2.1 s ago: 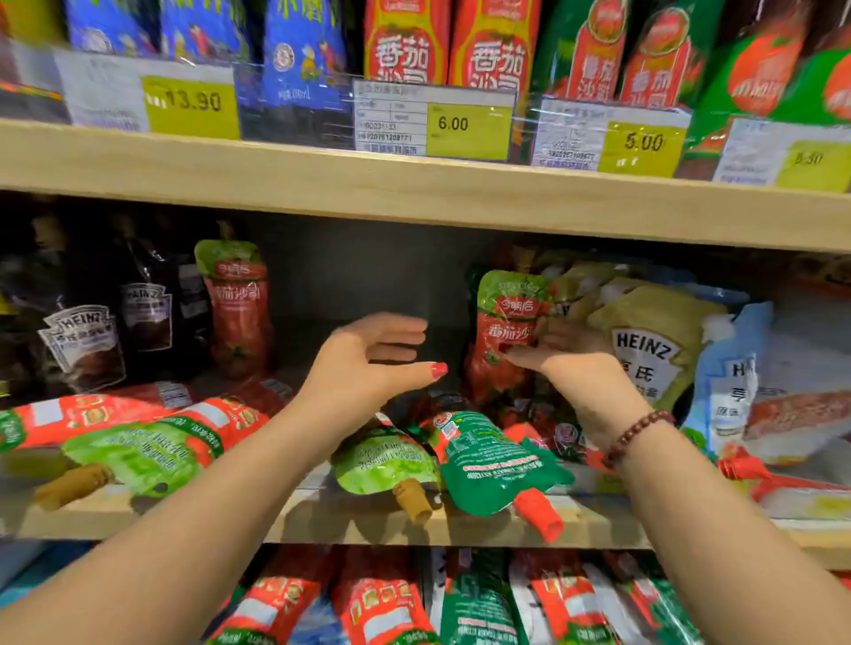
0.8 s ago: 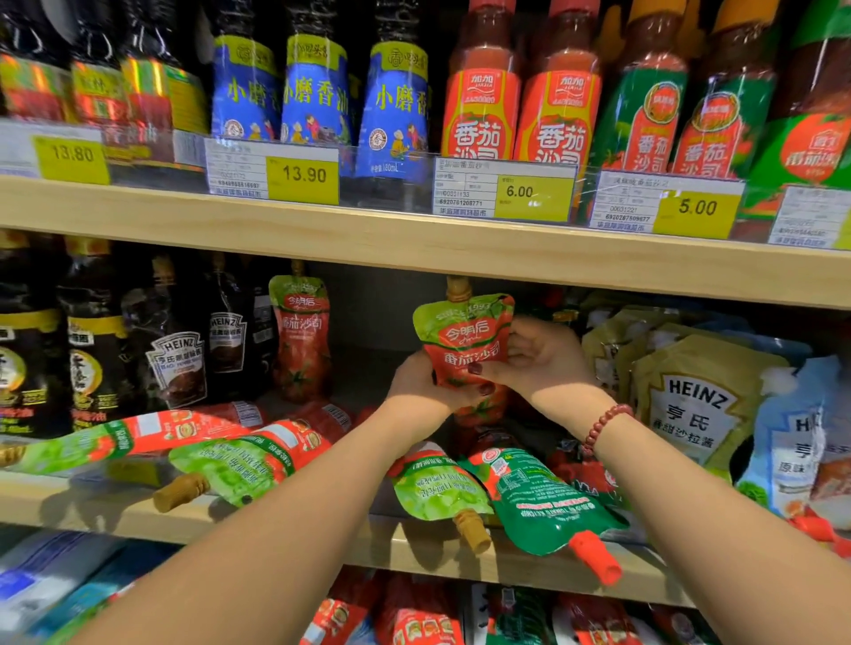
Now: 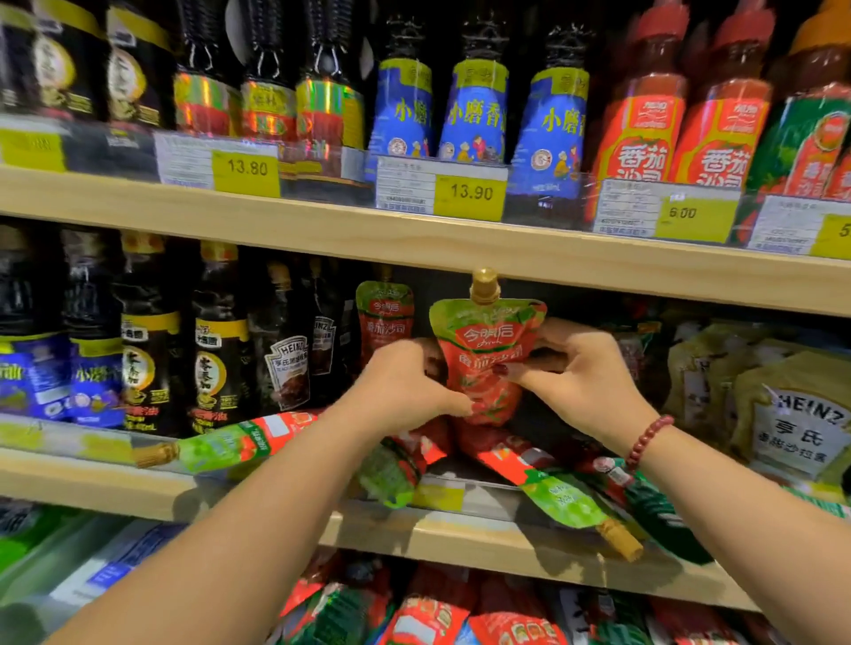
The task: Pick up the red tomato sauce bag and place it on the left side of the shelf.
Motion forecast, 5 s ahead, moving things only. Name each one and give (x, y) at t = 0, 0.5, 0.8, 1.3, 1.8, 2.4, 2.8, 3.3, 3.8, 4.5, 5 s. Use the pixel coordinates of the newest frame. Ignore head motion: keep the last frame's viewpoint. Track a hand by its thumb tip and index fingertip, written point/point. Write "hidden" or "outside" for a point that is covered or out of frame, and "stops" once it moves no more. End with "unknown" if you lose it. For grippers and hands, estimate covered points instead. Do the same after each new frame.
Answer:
red tomato sauce pouch with gold cap: (484, 356) (428, 336) (402, 323) (376, 342) stops
red tomato sauce pouch with gold cap: (403, 459) (393, 448) (388, 446) (381, 445) (384, 443) (393, 447) (388, 467) (410, 424) (433, 394) (445, 339) (451, 341)
left hand: (478, 401)/(461, 368) (389, 465)/(402, 440) (383, 464)/(405, 434) (383, 470)/(405, 427) (382, 471)/(407, 437) (382, 468)/(406, 439) (343, 434)/(369, 429) (340, 397)/(362, 385) (415, 377)/(412, 368) (444, 482)/(420, 468) (442, 473)/(402, 479)
right hand: (497, 368)/(495, 335) (444, 344)/(445, 325) (412, 326)/(416, 310) (383, 359)/(388, 342) (372, 379)/(377, 351) (394, 368)/(411, 342) (412, 517)/(387, 425) (435, 421)/(410, 393) (435, 381)/(439, 365) (439, 360)/(444, 337) (454, 365)/(457, 343)

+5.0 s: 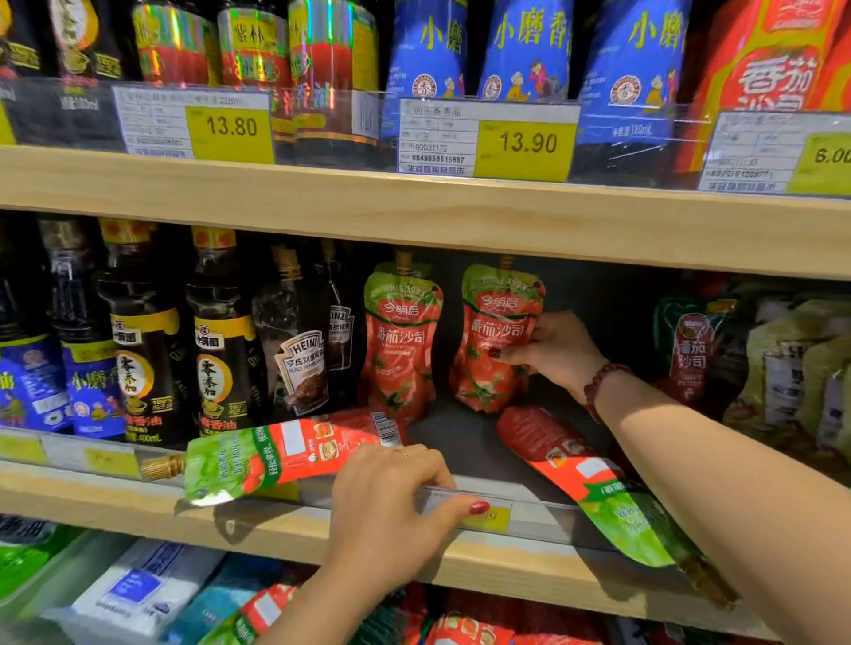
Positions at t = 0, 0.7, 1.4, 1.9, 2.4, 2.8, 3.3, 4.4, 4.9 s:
red tomato sauce pouch with gold cap: (495, 338) (480, 341) (521, 345) stops
red tomato sauce pouch with gold cap: (588, 479) (588, 479) (588, 479) (592, 483) (595, 461) (560, 435) (491, 383) (503, 392) (500, 382)
left hand: (486, 493)/(439, 498) (486, 490)/(440, 502) (489, 494)/(443, 503) (492, 485)/(491, 472) (544, 485)/(551, 409) (558, 467)/(555, 426) (519, 427)/(518, 390) (473, 493)/(457, 492) (476, 499)/(454, 499)
right hand: (491, 357)/(493, 331) (484, 381)/(484, 351) (506, 376)/(525, 345) (613, 594)/(580, 454) (676, 499)/(634, 450) (617, 409)/(595, 369) (521, 474)/(528, 379) (483, 445)/(500, 396) (482, 459)/(501, 383)

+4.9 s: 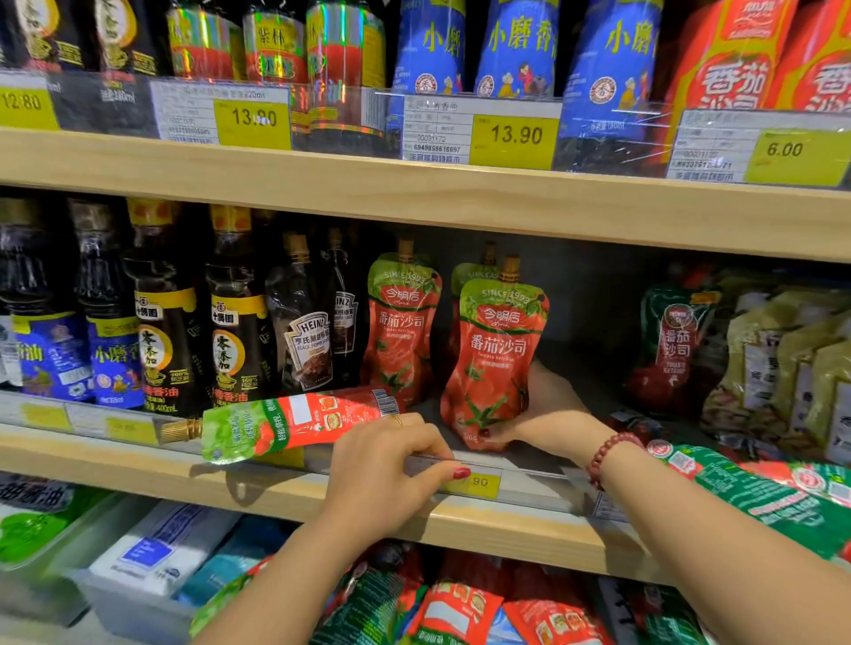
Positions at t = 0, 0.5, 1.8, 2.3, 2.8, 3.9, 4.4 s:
red tomato sauce pouch with gold cap: (493, 362) (480, 344) (473, 336) (473, 338) (480, 334) stops
red tomato sauce pouch with gold cap: (295, 422) (295, 422) (295, 422) (295, 422) (330, 421) (419, 363) (400, 356)
left hand: (468, 464)/(448, 465) (472, 461)/(449, 465) (471, 457)/(446, 465) (468, 464)/(450, 464) (308, 412)/(313, 410) (414, 408)/(387, 350) (407, 393)/(385, 333)
right hand: (475, 435)/(495, 366) (463, 411)/(480, 355) (463, 394)/(482, 301) (462, 400)/(479, 331) (320, 457)/(332, 386) (445, 371)/(438, 395) (433, 426)/(455, 416)

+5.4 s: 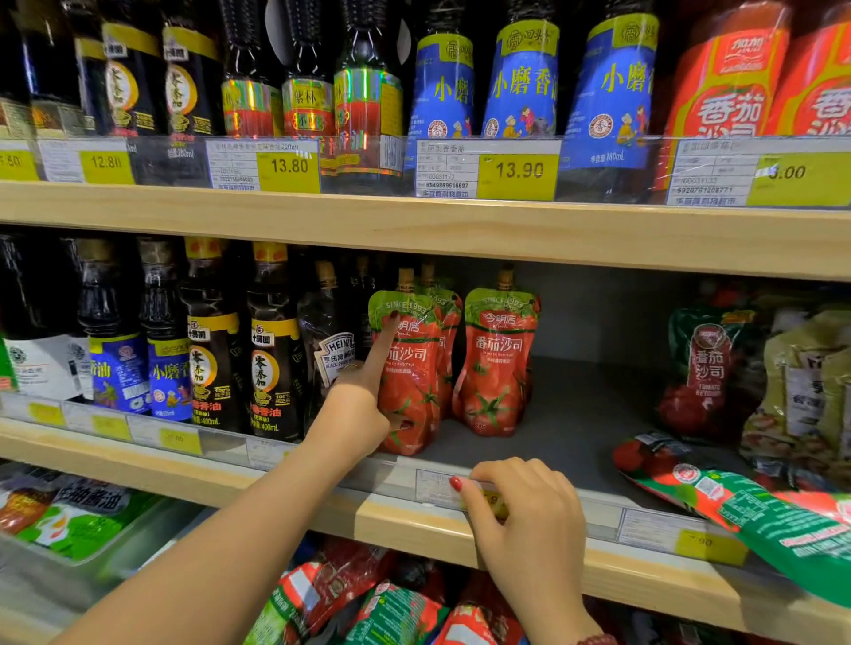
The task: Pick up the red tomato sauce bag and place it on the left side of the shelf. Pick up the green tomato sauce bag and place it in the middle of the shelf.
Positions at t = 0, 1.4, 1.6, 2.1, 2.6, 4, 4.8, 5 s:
green tomato sauce pouch with red cap: (751, 519) (714, 498) (730, 503) (721, 467) (642, 418) (709, 384) (765, 391) (765, 392)
left hand: (405, 414)/(390, 313) (642, 481)/(641, 469) (659, 478)/(666, 444) (689, 484)/(700, 430) (615, 443)/(619, 423) (688, 383)/(685, 381) (743, 447)/(719, 378) (734, 443)/(710, 373)
right hand: (459, 480)/(470, 484) (675, 534)/(696, 430) (734, 566)/(717, 450) (750, 480)/(701, 415) (693, 416)/(719, 356) (643, 508)/(658, 515) stops

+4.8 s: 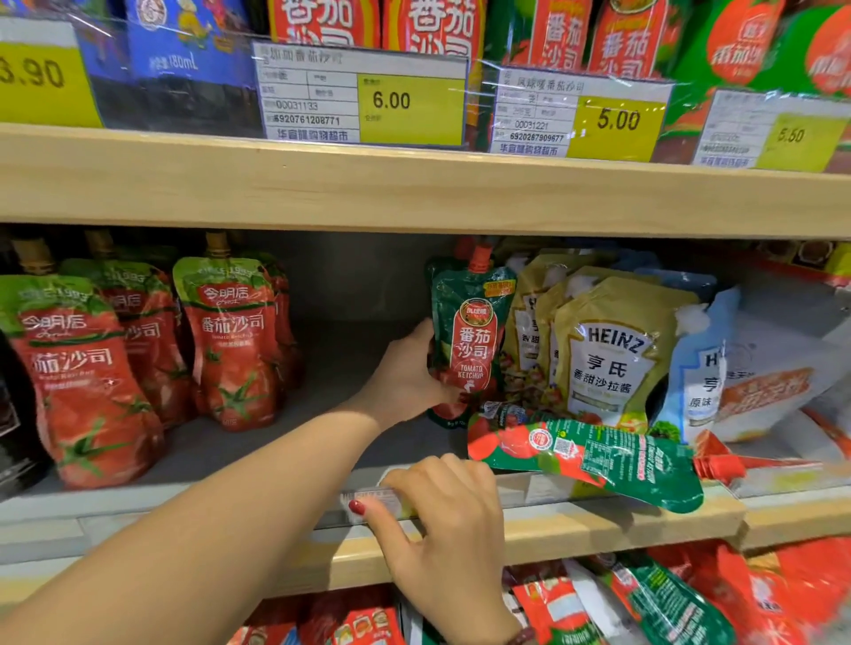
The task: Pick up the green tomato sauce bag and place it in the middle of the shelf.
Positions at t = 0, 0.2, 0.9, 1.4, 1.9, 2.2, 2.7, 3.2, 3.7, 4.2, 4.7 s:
green tomato sauce pouch with red cap: (588, 457) (588, 457) (588, 457) (567, 458) (518, 425) (473, 407) (410, 391) (372, 370) (365, 359) (360, 334) (356, 326)
left hand: (478, 392)/(463, 328) (474, 389)/(458, 325) (451, 377)/(437, 350) (469, 414)/(476, 395) (506, 449)/(492, 376) (455, 421)/(444, 374) (397, 434)/(385, 396) (343, 471)/(334, 443) (324, 495)/(318, 504) (336, 497)/(327, 495) (336, 498)/(328, 493)
right hand: (358, 489)/(383, 486) (359, 491)/(382, 485) (383, 509)/(394, 477) (602, 492)/(566, 419) (561, 368)/(534, 376) (514, 383)/(476, 316) (400, 427)/(405, 395) (370, 388)/(381, 362) (359, 425)/(394, 405) (355, 386)/(374, 363) (354, 375)/(371, 352)

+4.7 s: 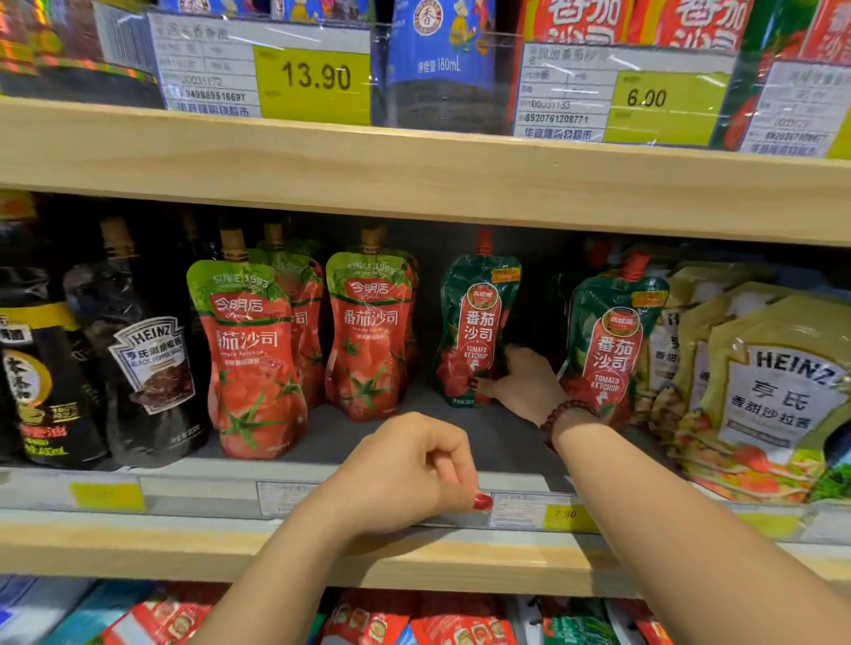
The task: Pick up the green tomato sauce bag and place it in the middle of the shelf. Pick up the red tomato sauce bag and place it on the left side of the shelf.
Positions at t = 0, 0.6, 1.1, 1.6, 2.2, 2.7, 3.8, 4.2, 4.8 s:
red tomato sauce pouch with gold cap: (461, 624) (461, 624) (461, 624) (461, 624) (474, 620) (492, 557) (375, 346) (389, 364) (372, 365)
left hand: (482, 500)/(474, 494) (475, 491)/(470, 490) (445, 490)/(425, 486) (434, 509)/(419, 476) (431, 510)/(422, 475) (448, 501)/(450, 451) (375, 395)/(349, 349) (390, 401)/(366, 335) (376, 446)/(354, 331)
right hand: (469, 378)/(483, 356) (489, 403)/(494, 386) (513, 528)/(526, 492) outside outside (535, 509)/(536, 520) (422, 509)/(452, 502) stops

